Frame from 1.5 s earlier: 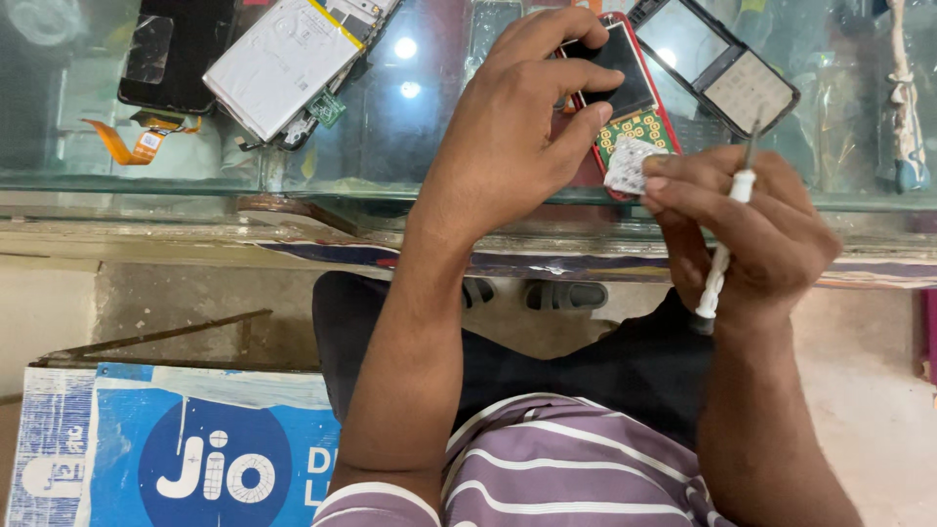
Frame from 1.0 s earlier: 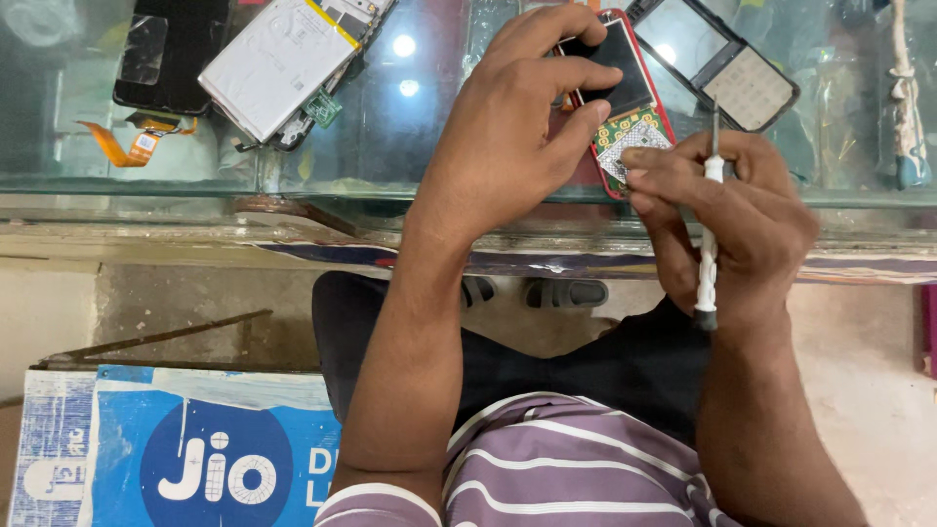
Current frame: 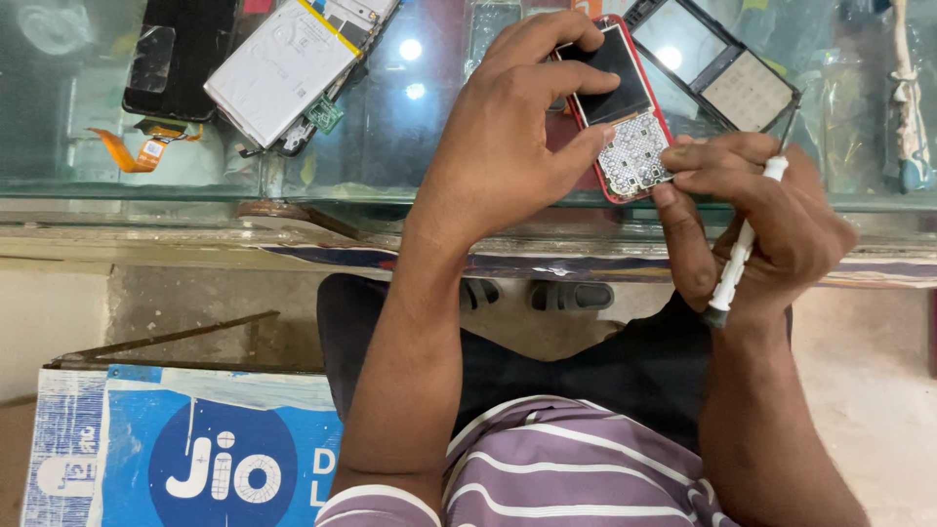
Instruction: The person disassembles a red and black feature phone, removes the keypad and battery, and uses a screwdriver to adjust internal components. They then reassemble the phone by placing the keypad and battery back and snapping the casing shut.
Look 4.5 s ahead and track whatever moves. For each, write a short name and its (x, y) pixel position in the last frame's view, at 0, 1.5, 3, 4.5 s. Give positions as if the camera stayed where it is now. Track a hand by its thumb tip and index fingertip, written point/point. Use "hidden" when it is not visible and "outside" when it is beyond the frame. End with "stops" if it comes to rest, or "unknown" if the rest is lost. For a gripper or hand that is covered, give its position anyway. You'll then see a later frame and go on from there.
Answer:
red and black feature phone body: (618, 107) (627, 112) (622, 116) (579, 105)
black phone front cover with keypad: (712, 63) (712, 63) (723, 41) (630, 113)
white-handled screwdriver: (750, 227) outside hidden (762, 33)
left hand: (604, 137)/(607, 85) (614, 168)/(607, 91) (623, 172)/(611, 98) (550, 106)/(567, 51)
right hand: (660, 171)/(672, 174) (910, 67)/(868, 63) (808, 58)/(811, 38) (601, 201)/(639, 145)

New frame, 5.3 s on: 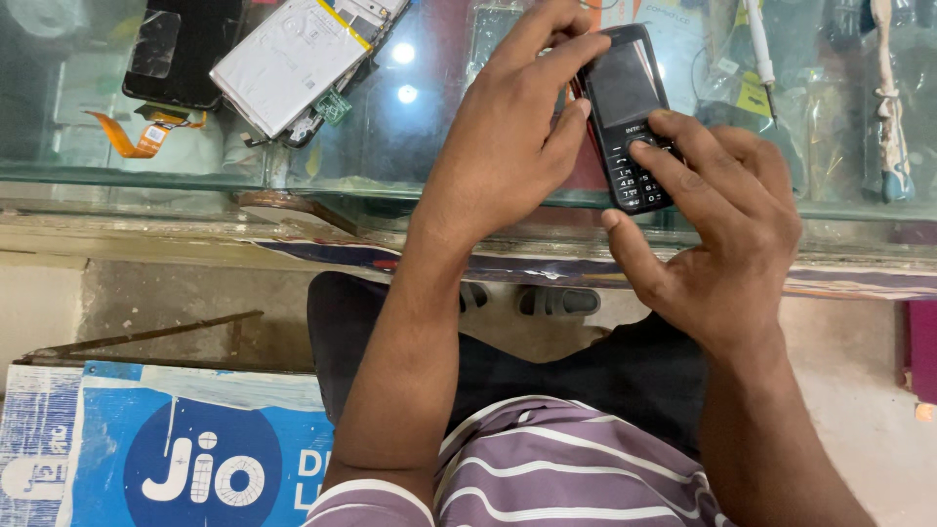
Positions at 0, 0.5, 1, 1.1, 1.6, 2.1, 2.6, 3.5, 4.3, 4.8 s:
red and black feature phone body: (590, 124) (598, 136) (596, 141) (595, 146) (600, 149) (641, 89) (646, 117) (657, 118) (662, 125) (653, 128)
black phone front cover with keypad: (630, 117) (633, 114) (631, 115) (629, 116) (629, 146) (638, 122) (644, 142) (654, 139) (659, 142) (650, 147)
left hand: (577, 98)/(595, 40) (580, 103)/(594, 58) (582, 98)/(601, 49) (593, 95)/(601, 48) (598, 102)/(594, 47) (576, 117)/(577, 51) (597, 139)/(591, 93) (611, 156)/(606, 95) (618, 164)/(629, 96) (602, 162)/(603, 103)
right hand: (617, 207)/(639, 145) (611, 208)/(657, 150) (586, 213)/(640, 159) (592, 212)/(639, 163) (644, 217)/(665, 179) (705, 124)/(711, 66) (721, 125)/(711, 86) (714, 130)/(705, 92) (704, 142)/(698, 102) (693, 141)/(689, 105)

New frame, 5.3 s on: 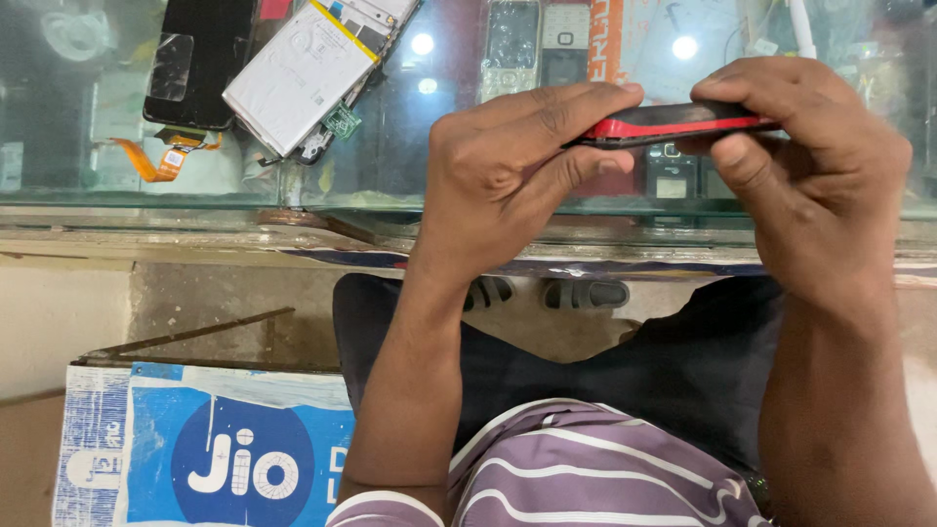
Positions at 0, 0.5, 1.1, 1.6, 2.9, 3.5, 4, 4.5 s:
red and black feature phone body: (674, 122) (673, 128) (686, 117) (658, 149) (622, 144) (630, 141) (631, 146) (638, 145)
black phone front cover with keypad: (666, 139) (668, 148) (669, 151) (641, 197) (631, 188) (638, 183) (638, 190) (645, 186)
white-handled screwdriver: (801, 26) (801, 26) (801, 26) (801, 26) (807, 180) (855, 202) (836, 207) (864, 166)
left hand: (627, 164)/(630, 88) (623, 171)/(633, 90) (636, 186)/(636, 87) (722, 182)/(717, 129) (612, 139)/(640, 96) (625, 139)/(647, 92) stops
right hand: (713, 137)/(713, 92) (705, 142)/(722, 102) (711, 143)/(734, 93) (726, 155)/(752, 95) (854, 165)/(841, 137) (769, 170)/(788, 158) (752, 178)/(770, 163) (855, 178)/(840, 133)

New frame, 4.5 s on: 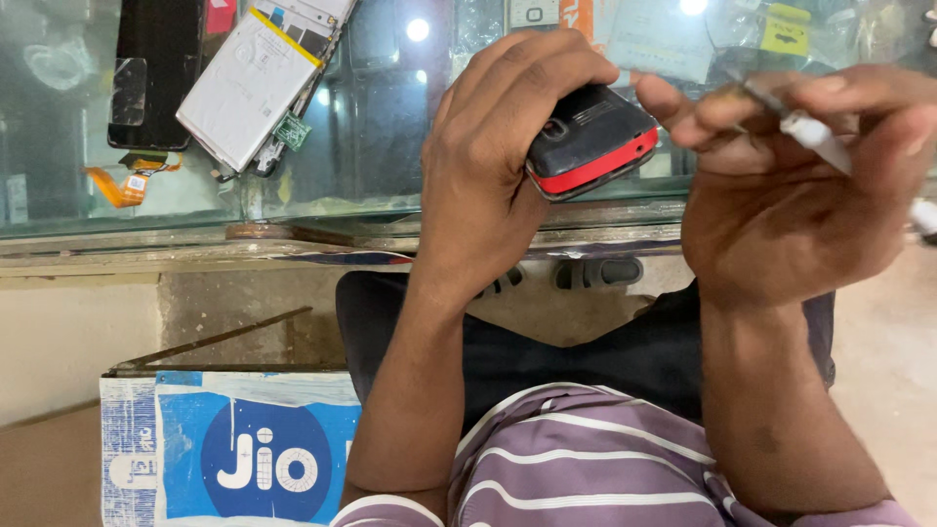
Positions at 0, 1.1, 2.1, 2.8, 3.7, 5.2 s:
red and black feature phone body: (589, 138) (588, 153) (574, 156) (569, 143) (573, 158) (566, 167)
black phone front cover with keypad: (600, 181) (596, 205) hidden hidden hidden hidden
white-handled screwdriver: (827, 146) (768, 197) (754, 206) (772, 237) (773, 244) (770, 224)
left hand: (582, 133)/(591, 86) (587, 151)/(608, 87) (623, 161)/(598, 89) (596, 140)/(569, 89) (608, 153)/(589, 104) (610, 155)/(574, 108)
right hand: (819, 159)/(801, 109) (648, 191)/(710, 129) (634, 185)/(692, 140) (670, 184)/(709, 173) (670, 186)/(701, 178) (651, 200)/(675, 182)

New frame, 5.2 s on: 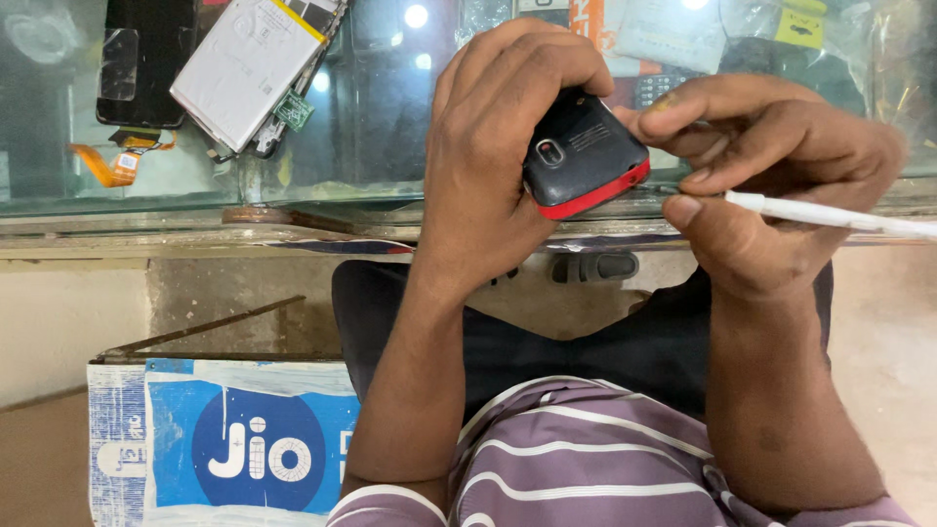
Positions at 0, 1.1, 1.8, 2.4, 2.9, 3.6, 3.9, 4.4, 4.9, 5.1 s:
red and black feature phone body: (584, 154) (575, 164) (572, 165) (573, 167) (572, 168) (572, 172) (588, 154) (635, 142) (633, 126) (631, 121)
white-handled screwdriver: (808, 214) (804, 217) (793, 229) (825, 205) (757, 246) (724, 238) (746, 229) (796, 220) (805, 207) (802, 208)
left hand: (630, 142)/(596, 91) (624, 153)/(604, 108) (620, 163)/(607, 107) (630, 163)/(622, 104) (634, 175)/(628, 83) (629, 176)/(627, 84) (602, 164)/(617, 73) (599, 155)/(609, 107) (618, 195)/(622, 113) (613, 190)/(621, 112)
right hand: (673, 190)/(697, 172) (659, 198)/(691, 186) (652, 198)/(680, 184) (735, 189)/(706, 163) (619, 204)/(624, 140) (604, 216)/(603, 150) (627, 207)/(625, 132) (656, 174)/(673, 102) (658, 158)/(667, 101) (655, 152)/(669, 95)

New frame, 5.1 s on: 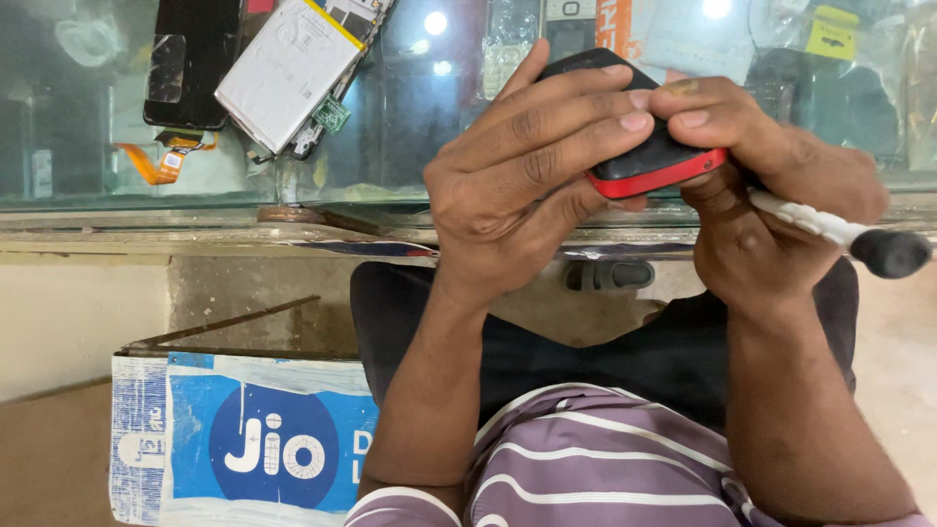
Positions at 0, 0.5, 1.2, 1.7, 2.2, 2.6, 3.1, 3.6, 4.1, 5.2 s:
red and black feature phone body: (644, 135) (636, 124) (670, 127) (667, 116) (680, 101) (695, 97) (701, 85) (701, 81) (706, 87) (714, 122)
black phone front cover with keypad: hidden hidden (671, 147) (668, 132) (682, 116) (697, 112) (703, 103) hidden hidden (710, 109)
white-handled screwdriver: (808, 220) (813, 203) (833, 159) (813, 149) (836, 134) (855, 125) (853, 118) (890, 124) (889, 110) (874, 150)
left hand: (626, 200)/(634, 126) (630, 191)/(626, 104) (619, 159)/(610, 96) (618, 158)/(600, 88) (626, 153)/(600, 97) (615, 165)/(597, 112) (593, 168)/(581, 114) (616, 194)/(603, 110) (587, 174)/(594, 85) (615, 173)/(597, 126)
right hand: (667, 164)/(681, 111) (666, 150)/(693, 107) (697, 161)/(734, 96) (674, 141)/(718, 92) (712, 114)/(780, 49) (737, 106)/(784, 59) (753, 87)/(791, 47) (801, 87)/(808, 36) (772, 86)/outside (755, 142)/(791, 71)

